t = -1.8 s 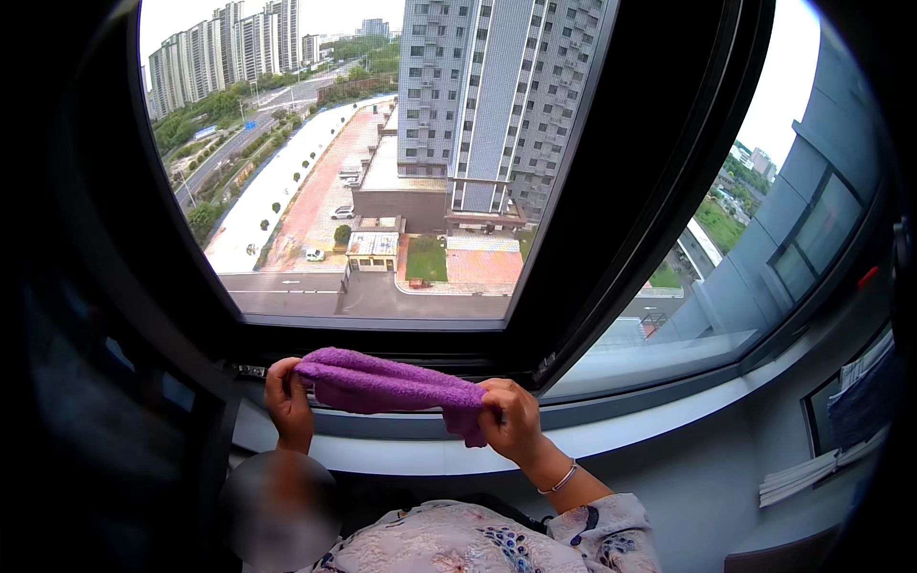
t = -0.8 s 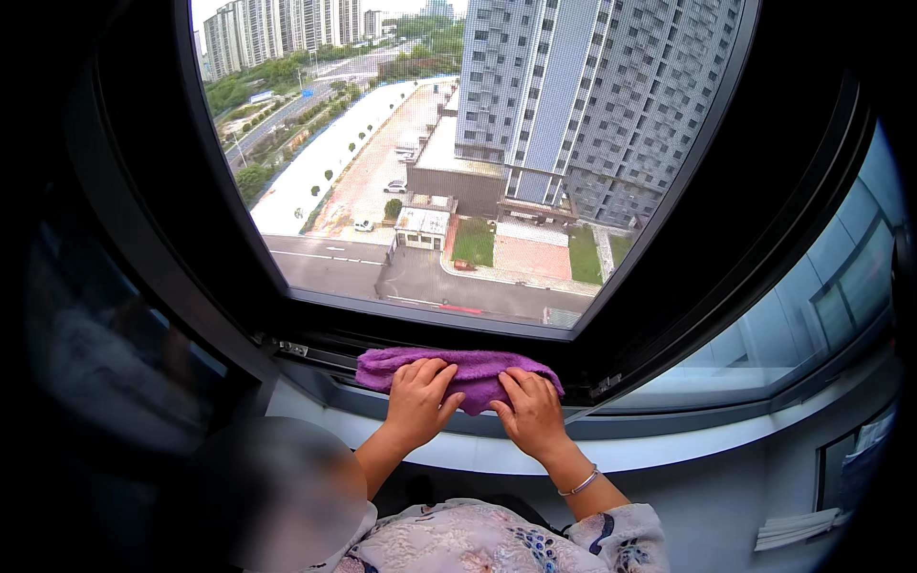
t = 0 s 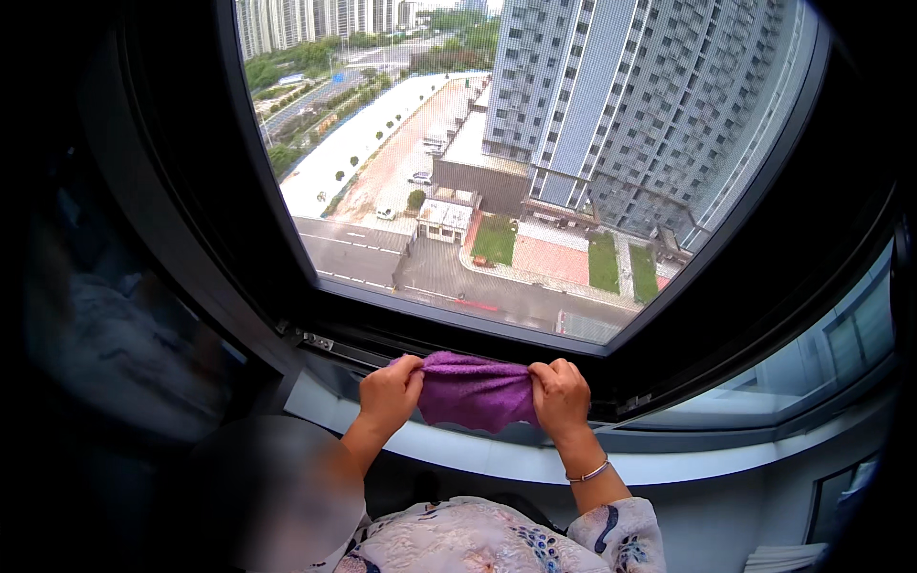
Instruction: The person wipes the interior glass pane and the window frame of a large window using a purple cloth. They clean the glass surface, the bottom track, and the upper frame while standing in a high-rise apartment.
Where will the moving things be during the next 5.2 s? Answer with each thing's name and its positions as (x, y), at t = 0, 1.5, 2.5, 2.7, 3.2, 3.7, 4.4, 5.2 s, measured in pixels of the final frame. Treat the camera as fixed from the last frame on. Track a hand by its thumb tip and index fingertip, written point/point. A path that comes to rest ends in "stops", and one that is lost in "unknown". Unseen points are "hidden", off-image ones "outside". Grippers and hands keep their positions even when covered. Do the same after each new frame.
purple cloth: (476, 391) (455, 372) (549, 386) (545, 386) (450, 372) (478, 380) (461, 366) (461, 366)
left hand: (419, 370)/(419, 360) (431, 357)/(422, 333) (547, 392)/(536, 359) (546, 390)/(534, 358) (429, 351)/(414, 332) (420, 347)/(405, 333) (533, 411)/(540, 384) (562, 394)/(552, 381)
right hand: (537, 374)/(534, 367) (461, 391)/(495, 353) (551, 388)/(574, 377) (550, 386)/(573, 376) (456, 381)/(479, 351) (559, 394)/(595, 378) (590, 385)/(596, 372) (573, 393)/(573, 371)

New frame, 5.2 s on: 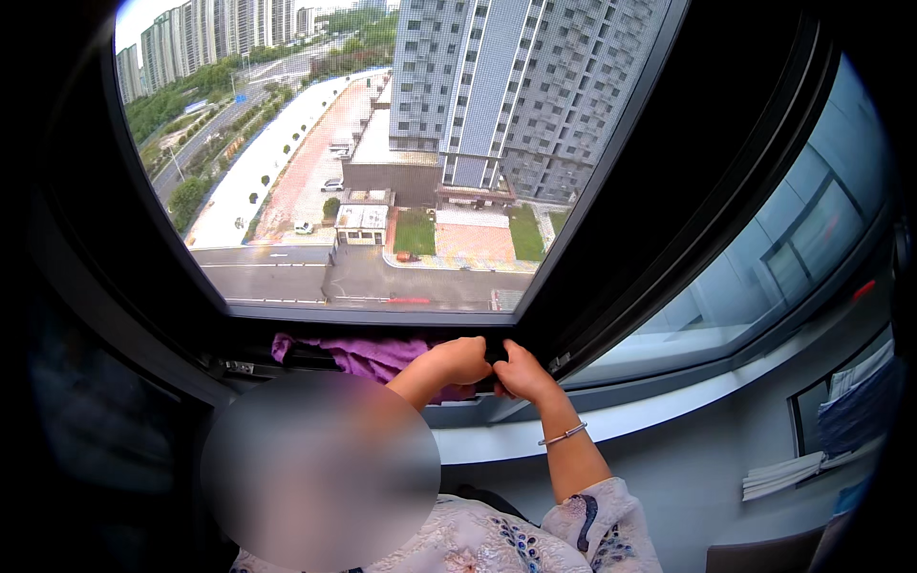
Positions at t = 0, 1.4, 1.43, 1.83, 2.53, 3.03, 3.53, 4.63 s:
purple cloth: (375, 358) (375, 358) (375, 358) (398, 372) (456, 369) (439, 367) (463, 370) (464, 366)
small silver key: hidden (374, 349) (361, 348) (336, 344) (338, 352) stops
left hand: (487, 369)/(476, 359) (361, 355)/(361, 352) (348, 354)/(349, 351) (325, 348)/(325, 344) (326, 355)/(326, 352) (325, 356)/(325, 353) (322, 357)/(324, 353) (318, 358)/(320, 354)
right hand: (498, 366)/(495, 345) (478, 369)/(474, 349) (467, 371)/(461, 354) (433, 368)/(451, 344) (481, 364)/(527, 351) (448, 373)/(487, 347) (475, 373)/(519, 354) (468, 378)/(516, 358)

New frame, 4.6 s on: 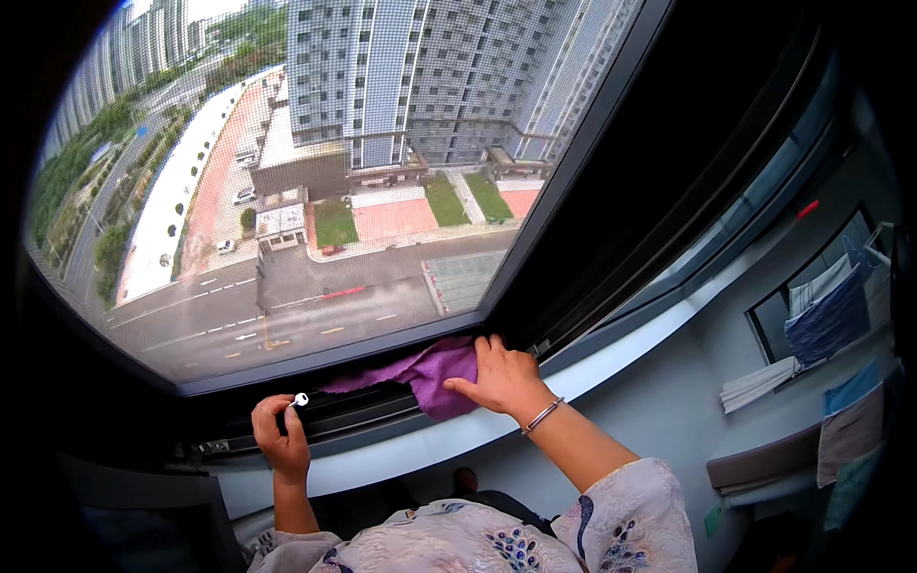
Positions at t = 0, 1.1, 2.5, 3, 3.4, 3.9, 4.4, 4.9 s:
purple cloth: (437, 374) (437, 372) (426, 372) (424, 379) (417, 381) (410, 369) (452, 360) (341, 402)
small silver key: (298, 400) (286, 404) (248, 437) (263, 412) (347, 407) (418, 393) (494, 338) hidden
left hand: (287, 412)/(288, 407) (275, 414)/(278, 410) (241, 450)/(240, 444) (255, 425)/(256, 421) (337, 415)/(335, 410) (405, 404)/(403, 394) (439, 382)/(443, 360) (312, 419)/(316, 401)
right hand: (444, 385)/(485, 349) (443, 378)/(485, 340) (453, 359)/(460, 352) (462, 370)/(455, 360) (447, 378)/(444, 361) (425, 388)/(422, 387) (503, 340)/(498, 341) (502, 357)/(494, 348)

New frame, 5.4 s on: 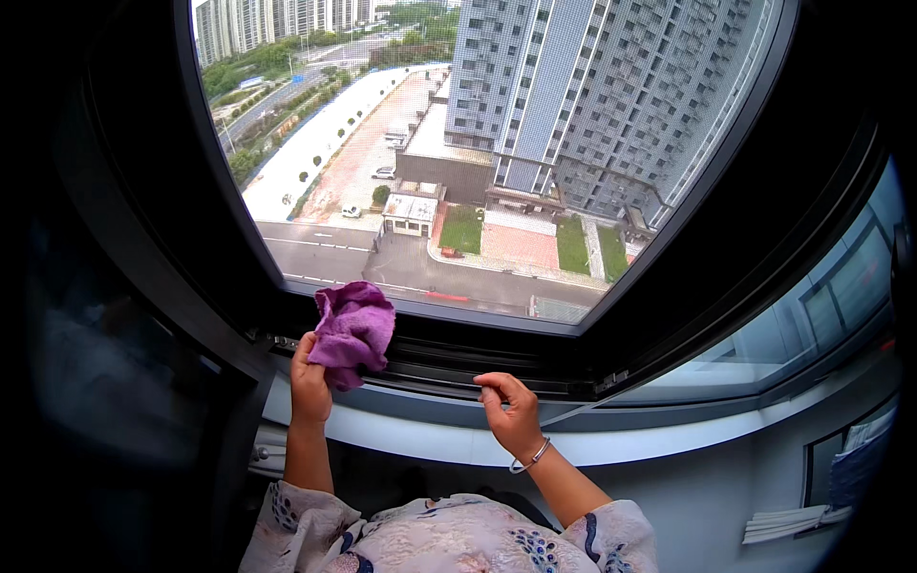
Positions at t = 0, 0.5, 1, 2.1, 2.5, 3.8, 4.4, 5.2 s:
purple cloth: (352, 331) (336, 356) (384, 396) (364, 360) (370, 360) (330, 353) (332, 340) (407, 365)
left hand: (326, 345)/(333, 333) (297, 367)/(287, 340) (307, 390)/(308, 374) (338, 320)/(319, 313) (356, 330)/(335, 320) (313, 314)/(283, 305) (314, 327)/(284, 314) (416, 404)/(399, 383)
right hand: (485, 387)/(478, 378) (411, 353)/(405, 333) (454, 377)/(452, 368) (376, 372)/(373, 331) (393, 384)/(394, 335) (353, 347)/(347, 324) (355, 363)/(340, 338) (468, 405)/(454, 391)

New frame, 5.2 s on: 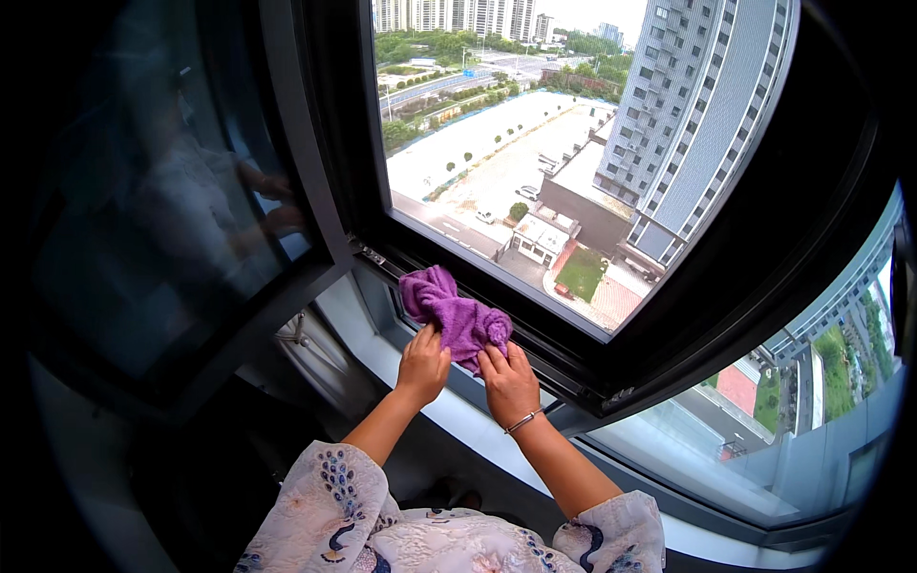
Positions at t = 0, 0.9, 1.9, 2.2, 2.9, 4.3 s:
purple cloth: (457, 317) (488, 324) (517, 453) (564, 514) outside (775, 554)
left hand: (447, 351)/(442, 328) (457, 328)/(459, 314) (484, 440)/(499, 422) (524, 479)/(542, 474) (707, 561)/(702, 566) (777, 532)/(784, 527)
right hand: (488, 370)/(482, 352) (509, 364)/(506, 342) (579, 449)/(560, 438) (621, 515)/(613, 509) outside outside/(781, 568)

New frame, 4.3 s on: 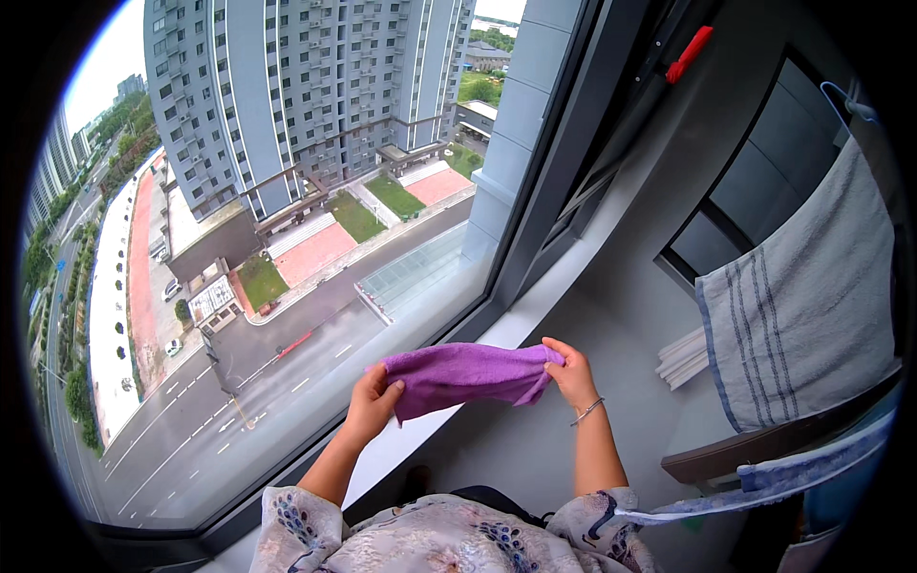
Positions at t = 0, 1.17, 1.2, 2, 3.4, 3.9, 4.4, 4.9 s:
purple cloth: (470, 375) (685, 294) (688, 292) (704, 228) (684, 255) (702, 271) (718, 245) (716, 235)
left hand: (403, 384)/(406, 364) (653, 256)/(654, 255) (657, 252)/(658, 251) (669, 182)/(671, 189) (673, 243)/(670, 246) (693, 254)/(689, 256) (712, 232)/(709, 226) (713, 245)/(717, 233)
right hand: (545, 362)/(542, 339) (733, 326)/(733, 319) (735, 326)/(735, 319) (746, 250)/(741, 248) (699, 254)/(695, 253) (716, 270)/(713, 273) (730, 251)/(728, 254) (716, 249)/(722, 238)

